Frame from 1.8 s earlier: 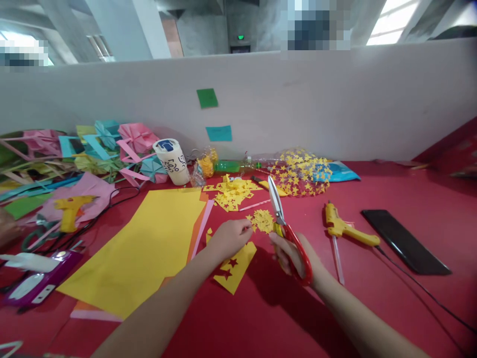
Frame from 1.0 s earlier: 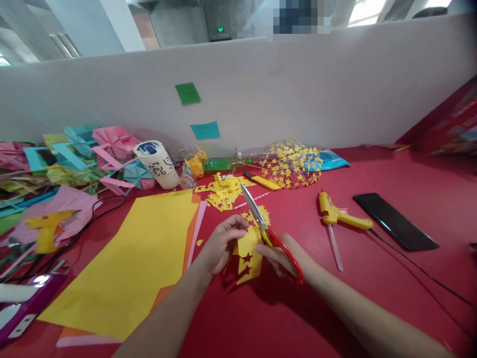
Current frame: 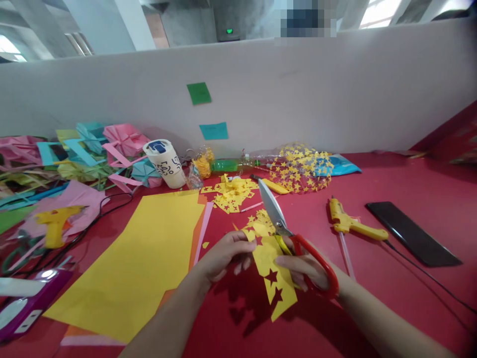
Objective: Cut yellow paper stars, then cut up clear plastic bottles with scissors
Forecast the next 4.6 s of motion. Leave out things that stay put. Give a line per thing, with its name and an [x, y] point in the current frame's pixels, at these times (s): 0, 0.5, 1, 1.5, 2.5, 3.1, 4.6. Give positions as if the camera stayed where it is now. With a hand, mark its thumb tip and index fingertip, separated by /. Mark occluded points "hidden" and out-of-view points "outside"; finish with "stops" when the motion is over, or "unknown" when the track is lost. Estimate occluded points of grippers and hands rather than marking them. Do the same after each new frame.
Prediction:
red-handled scissors: [287, 236] [281, 249] [294, 239] [271, 257] stops
yellow paper piece with star cutouts: [271, 268] [271, 276] [257, 237] [224, 197] [227, 202] [230, 204] [228, 206]
left hand: [258, 247]/[253, 251] [260, 267]/[257, 272] [252, 241]/[247, 249] [219, 211]/[220, 218] [227, 216]/[228, 221] [229, 217]/[232, 223] [227, 219]/[231, 225]
right hand: [273, 258]/[292, 276] [275, 275]/[286, 277] [277, 248]/[294, 257] [261, 277]/[284, 279] [261, 271]/[283, 279] stops

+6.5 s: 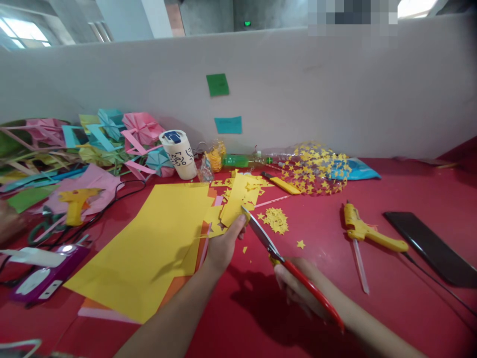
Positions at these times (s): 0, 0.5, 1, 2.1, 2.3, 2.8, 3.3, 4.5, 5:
yellow paper piece with star cutouts: [236, 201] [237, 201] [239, 202] [245, 204] [244, 206] [245, 206] [245, 207] stops
left hand: [245, 216]/[242, 228] [241, 214]/[242, 228] [235, 209]/[235, 220] [239, 210]/[240, 216] [238, 210]/[240, 219] [238, 211]/[240, 220] [238, 212]/[239, 220] [236, 214]/[236, 219] [237, 215]/[234, 219]
right hand: [269, 263]/[286, 288] [267, 266]/[289, 286] [268, 263]/[288, 283] [270, 267]/[291, 281] [272, 270]/[290, 286] [274, 267]/[289, 289] [274, 266]/[289, 287] [270, 273]/[295, 283] [269, 275]/[295, 282]

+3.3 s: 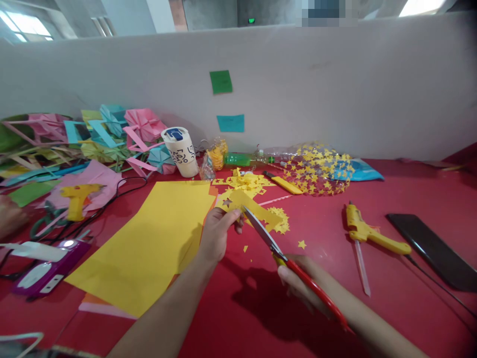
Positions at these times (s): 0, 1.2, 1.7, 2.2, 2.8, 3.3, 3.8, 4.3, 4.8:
left hand: [240, 210]/[241, 219] [238, 212]/[237, 218] [239, 214]/[236, 217] [236, 210]/[235, 218] [244, 214]/[246, 227] [246, 214]/[248, 225] [244, 213]/[245, 224] [236, 209]/[238, 213] [246, 212]/[246, 220]
right hand: [276, 266]/[290, 287] [271, 272]/[296, 283] [271, 274]/[296, 282] [271, 271]/[294, 283] [276, 267]/[287, 290] [273, 261]/[284, 291] [272, 264]/[287, 287] [272, 270]/[291, 287] [271, 263]/[291, 284]

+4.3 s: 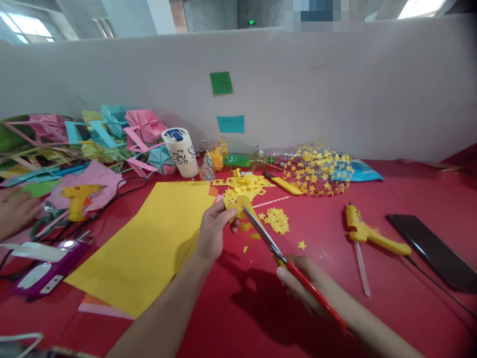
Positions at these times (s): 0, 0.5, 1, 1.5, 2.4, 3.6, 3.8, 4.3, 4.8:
yellow paper piece with star cutouts: [241, 206] [243, 205] [242, 206] [242, 207] [243, 209] [251, 210] [251, 210] [247, 210] [242, 206]
left hand: [236, 210]/[238, 214] [246, 213]/[246, 221] [239, 209]/[239, 218] [239, 211]/[239, 218] [240, 211]/[239, 218] [246, 216]/[248, 226] [246, 215]/[248, 226] [242, 213]/[243, 223] [239, 208]/[241, 217]
right hand: [272, 271]/[291, 288] [270, 264]/[290, 284] [273, 268]/[289, 289] [273, 268]/[290, 289] [269, 270]/[295, 286] [275, 261]/[287, 290] stops

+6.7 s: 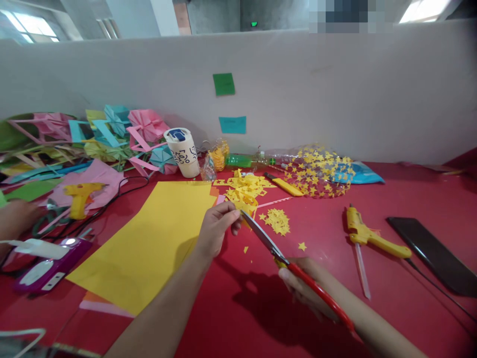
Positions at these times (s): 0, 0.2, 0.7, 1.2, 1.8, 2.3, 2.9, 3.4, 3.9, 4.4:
yellow paper piece with star cutouts: [244, 206] [244, 207] [246, 211] [248, 212] [248, 212] [244, 207] [250, 213] [251, 214] stops
left hand: [241, 212]/[238, 220] [239, 211]/[238, 221] [244, 214]/[245, 224] [245, 214]/[248, 225] [244, 215]/[246, 226] [237, 208]/[238, 217] stops
right hand: [271, 272]/[296, 287] [272, 271]/[296, 287] [278, 268]/[290, 293] [272, 264]/[286, 292] [278, 264]/[292, 288] [273, 266]/[293, 286] [271, 267]/[293, 286] [273, 267]/[291, 287] [271, 268]/[293, 286] [272, 268]/[295, 286]

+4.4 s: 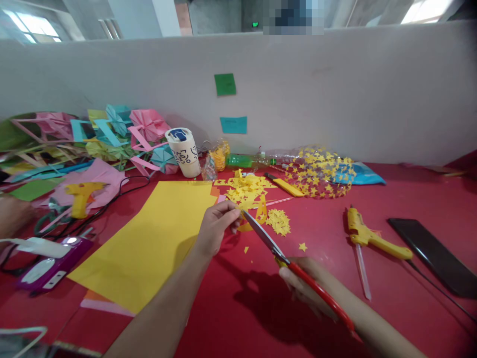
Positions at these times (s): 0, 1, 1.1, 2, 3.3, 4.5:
red-handled scissors: [284, 259] [283, 258] [283, 258] [283, 258] [283, 252] [315, 223]
yellow paper piece with star cutouts: [252, 217] [252, 218] [252, 217] [253, 221] [251, 228] [234, 210]
left hand: [241, 211]/[239, 217] [241, 212]/[240, 220] [243, 213]/[243, 224] [247, 215]/[249, 228] [243, 211]/[240, 227] [231, 201]/[226, 203]
right hand: [273, 269]/[296, 286] [276, 270]/[296, 286] [278, 269]/[294, 287] [279, 267]/[290, 288] [278, 258]/[285, 283] [307, 220]/[304, 244]

